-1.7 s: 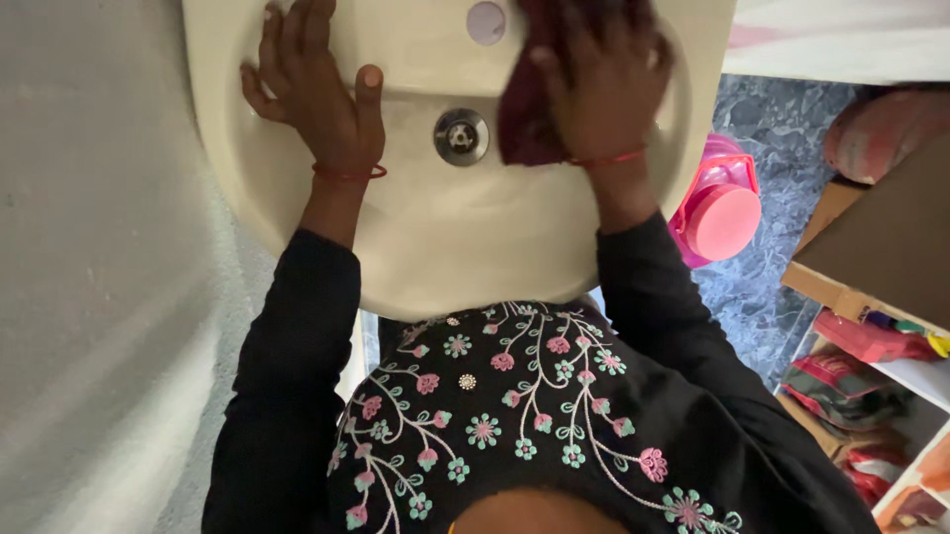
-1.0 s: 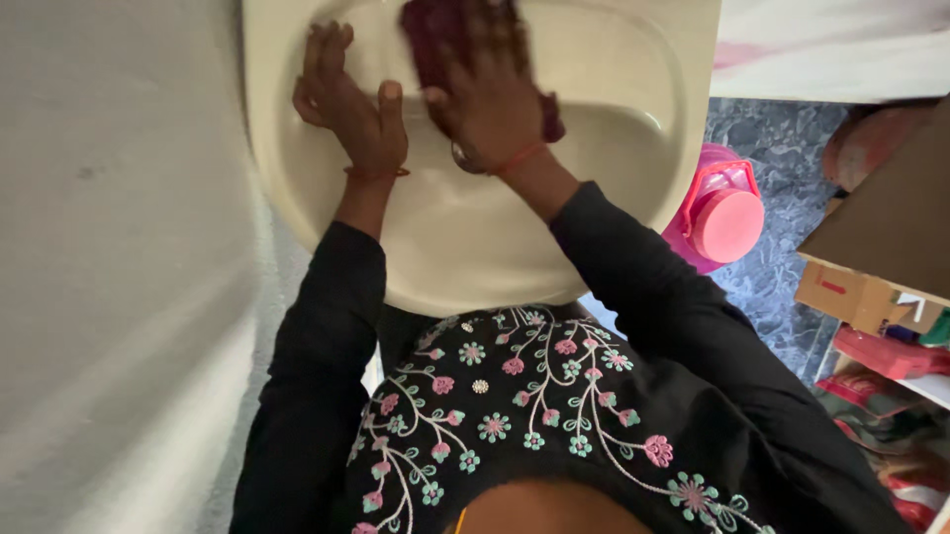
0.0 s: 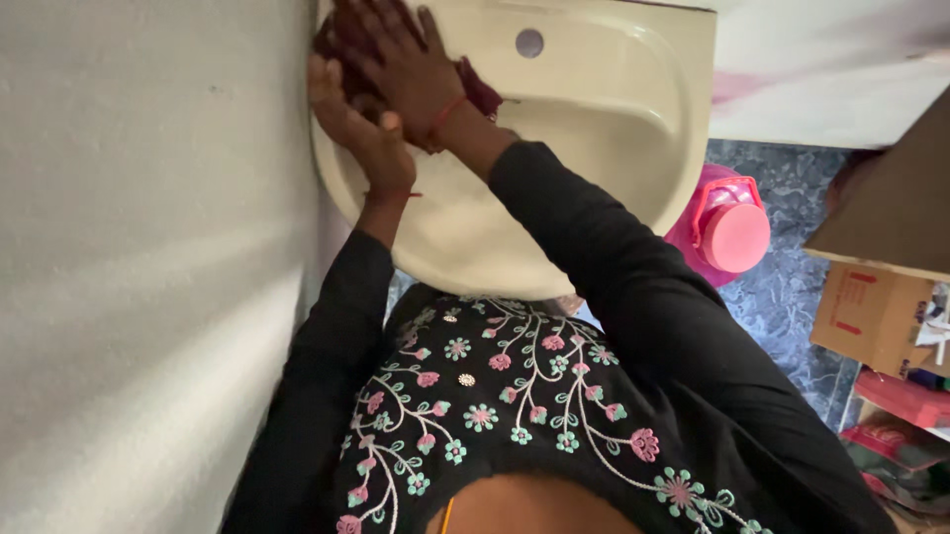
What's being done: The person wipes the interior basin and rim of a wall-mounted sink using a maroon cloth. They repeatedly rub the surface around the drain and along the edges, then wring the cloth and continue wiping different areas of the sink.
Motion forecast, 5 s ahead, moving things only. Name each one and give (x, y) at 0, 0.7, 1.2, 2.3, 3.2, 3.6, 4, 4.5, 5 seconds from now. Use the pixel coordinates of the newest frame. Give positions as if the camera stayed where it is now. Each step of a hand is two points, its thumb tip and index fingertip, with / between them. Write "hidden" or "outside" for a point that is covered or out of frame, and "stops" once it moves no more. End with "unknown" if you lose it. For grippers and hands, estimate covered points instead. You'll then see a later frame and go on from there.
maroon cloth: (398, 67) (488, 241) (684, 188) (609, 168) (617, 156) (603, 132) (586, 92) (605, 166) (584, 204)
left hand: (394, 119)/(324, 61) (441, 121)/(419, 74) (430, 139)/(414, 65) (579, 188)/(557, 135) (576, 254)/(612, 225) (587, 258)/(602, 171) (579, 251)/(593, 186) (581, 253)/(560, 223) (505, 260)/(511, 220)
right hand: (365, 99)/(341, 35) (473, 288)/(444, 285) (621, 206)/(635, 170) (650, 182)/(671, 127) (601, 152)/(654, 101) (610, 107)/(652, 55) (604, 50)/(633, 28) (598, 147)/(626, 103) (551, 224)/(566, 203)

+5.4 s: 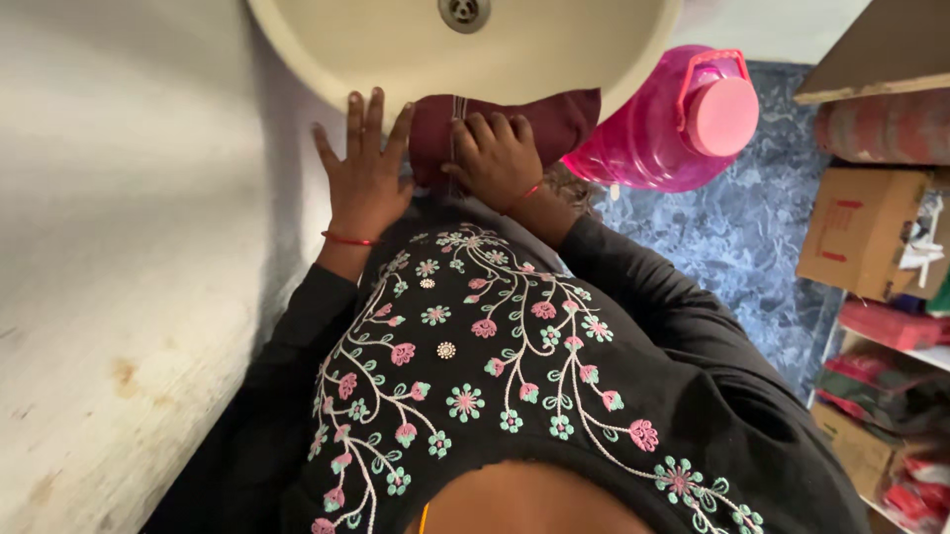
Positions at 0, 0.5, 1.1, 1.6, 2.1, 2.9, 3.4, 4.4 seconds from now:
maroon cloth: (493, 131) (450, 117) (420, 108) (412, 129) (400, 113) (344, 62) (292, 2) (399, 72)
left hand: (408, 175)/(410, 104) (414, 174)/(377, 104) (415, 166)/(357, 86) (371, 117)/(325, 73) (412, 140)/(335, 82) (346, 29)/outside (347, 17)/outside (445, 113)/(431, 67)
right hand: (445, 171)/(457, 120) (403, 150)/(398, 98) (397, 156)/(360, 115) (359, 142)/(299, 94) (353, 105)/(318, 48) (325, 113)/(294, 26) (280, 23)/outside (431, 81)/(422, 18)

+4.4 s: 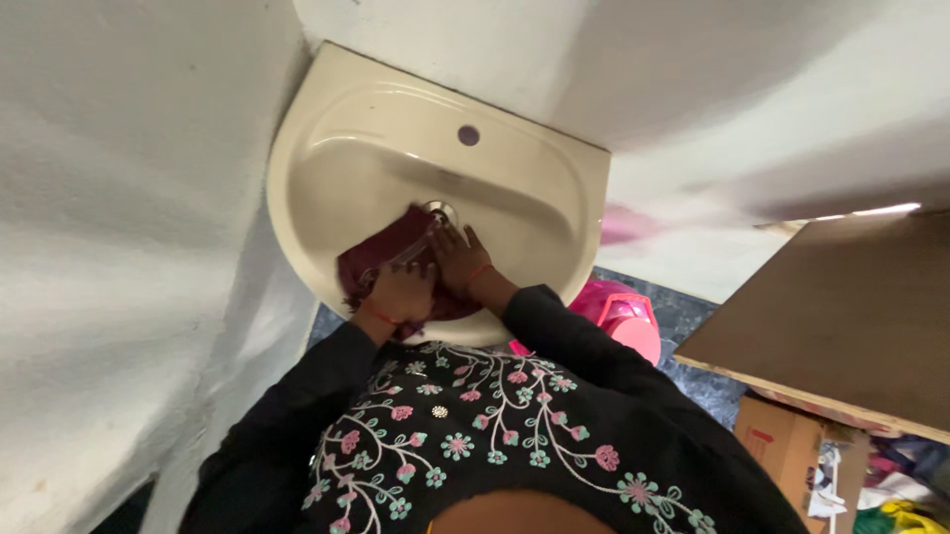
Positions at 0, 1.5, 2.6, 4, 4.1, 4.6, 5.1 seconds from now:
maroon cloth: (404, 267) (446, 214) (402, 202) (416, 237) (414, 250) (429, 246) (425, 255)
left hand: (434, 301)/(429, 267) (421, 235)/(436, 210) (399, 224)/(396, 192) (400, 244)/(397, 241) (402, 265)/(403, 260) (405, 264)/(402, 245) (407, 274)/(396, 264)
right hand: (427, 277)/(429, 236) (468, 222)/(470, 209) (403, 229)/(416, 187) (409, 238)/(406, 212) (409, 261)/(408, 241) (412, 261)/(416, 231) (421, 266)/(425, 230)

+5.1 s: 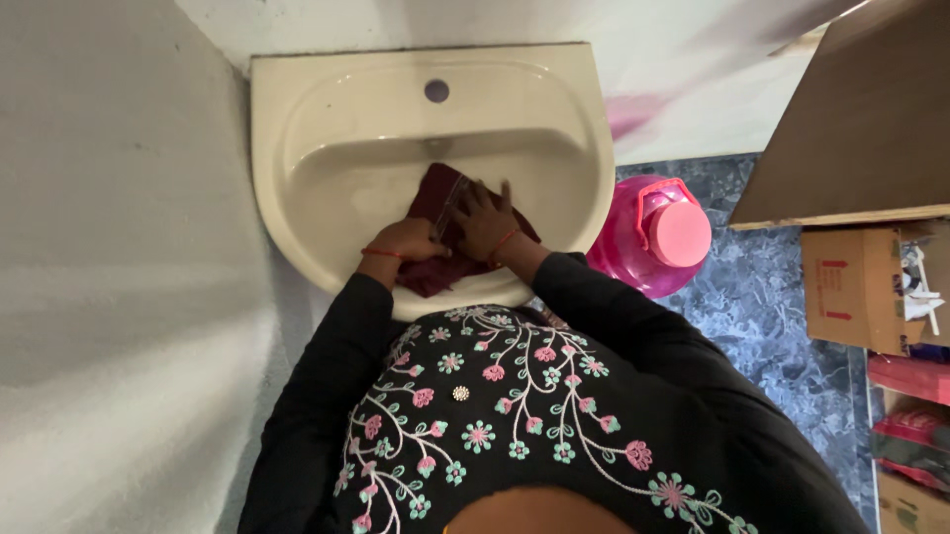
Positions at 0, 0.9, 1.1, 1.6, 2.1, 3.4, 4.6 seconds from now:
maroon cloth: (457, 230) (458, 218) (484, 233) (468, 203) (484, 213) (477, 214) (467, 203)
left hand: (445, 255)/(433, 247) (433, 244)/(423, 216) (450, 256)/(436, 247) (445, 241)/(437, 201) (447, 234)/(444, 227) (421, 230)/(427, 212) (429, 233)/(425, 195)
right hand: (456, 244)/(448, 205) (461, 248)/(440, 226) (456, 247)/(469, 233) (459, 242)/(438, 213) (475, 211)/(482, 198) (477, 215)/(476, 203) (449, 214)/(449, 172)

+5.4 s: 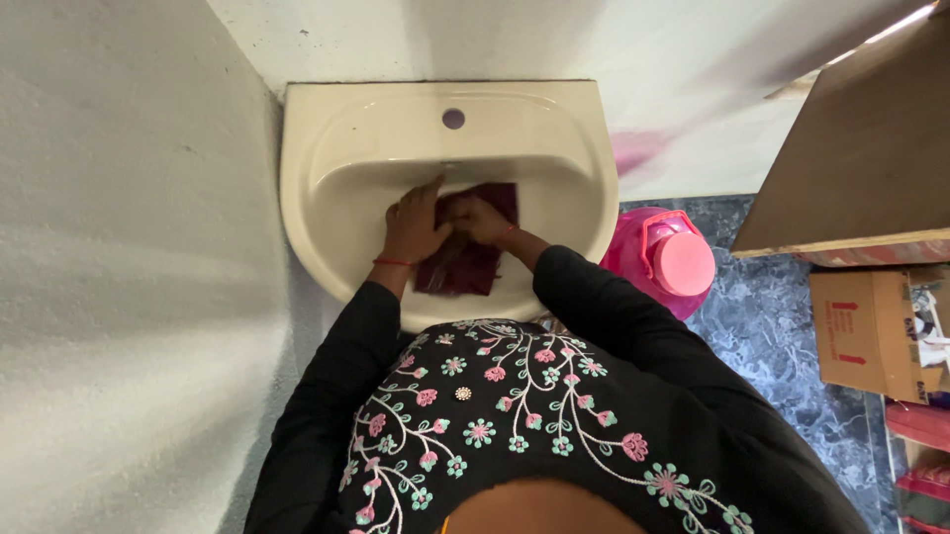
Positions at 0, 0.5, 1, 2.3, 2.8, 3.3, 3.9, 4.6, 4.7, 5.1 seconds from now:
maroon cloth: (468, 237) (452, 235) (457, 240) (395, 226) (490, 218) (453, 228) (399, 229) (352, 160) (364, 155) (473, 148)
left hand: (449, 228)/(438, 180) (449, 244)/(435, 221) (447, 235)/(436, 207) (416, 271)/(391, 238) (414, 282)/(395, 251) (425, 280)/(403, 233) (417, 237)/(367, 198) (434, 250)/(394, 201) (433, 252)/(399, 199) (423, 272)/(401, 236)
right hand: (450, 228)/(442, 222) (459, 228)/(466, 213) (457, 237)/(461, 220) (397, 240)/(375, 204) (514, 215)/(513, 201) (443, 238)/(458, 192) (367, 218)/(348, 183) (356, 181)/(332, 133) (373, 171)/(352, 124) (484, 157)/(482, 112)

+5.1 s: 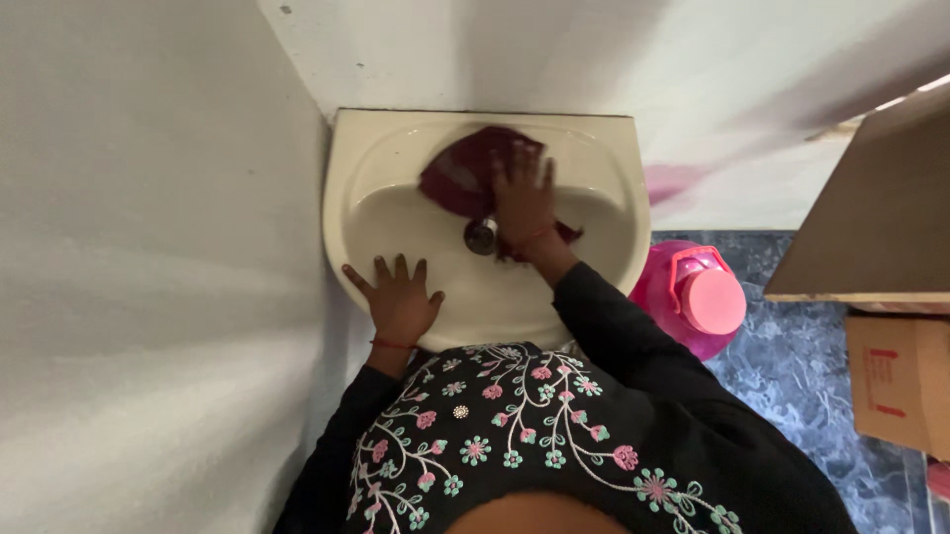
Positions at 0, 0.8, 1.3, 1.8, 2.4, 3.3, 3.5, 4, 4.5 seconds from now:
maroon cloth: (490, 181) (492, 181) (570, 180) (443, 175) (478, 171) (565, 188) (579, 206) (552, 328) (521, 342)
left hand: (439, 296)/(419, 261) (474, 217)/(455, 157) (435, 197)/(413, 158) (422, 202)/(406, 150) (423, 198)/(418, 155) (428, 217)/(427, 171) (431, 223)/(426, 177) (453, 267)/(430, 208) (449, 310)/(427, 277)
right hand: (500, 190)/(499, 149) (474, 213)/(466, 159) (553, 186)/(586, 142) (424, 199)/(425, 151) (455, 194)/(468, 140) (574, 199)/(580, 156) (593, 217)/(596, 176) (571, 328)/(550, 303) (549, 351)/(517, 341)

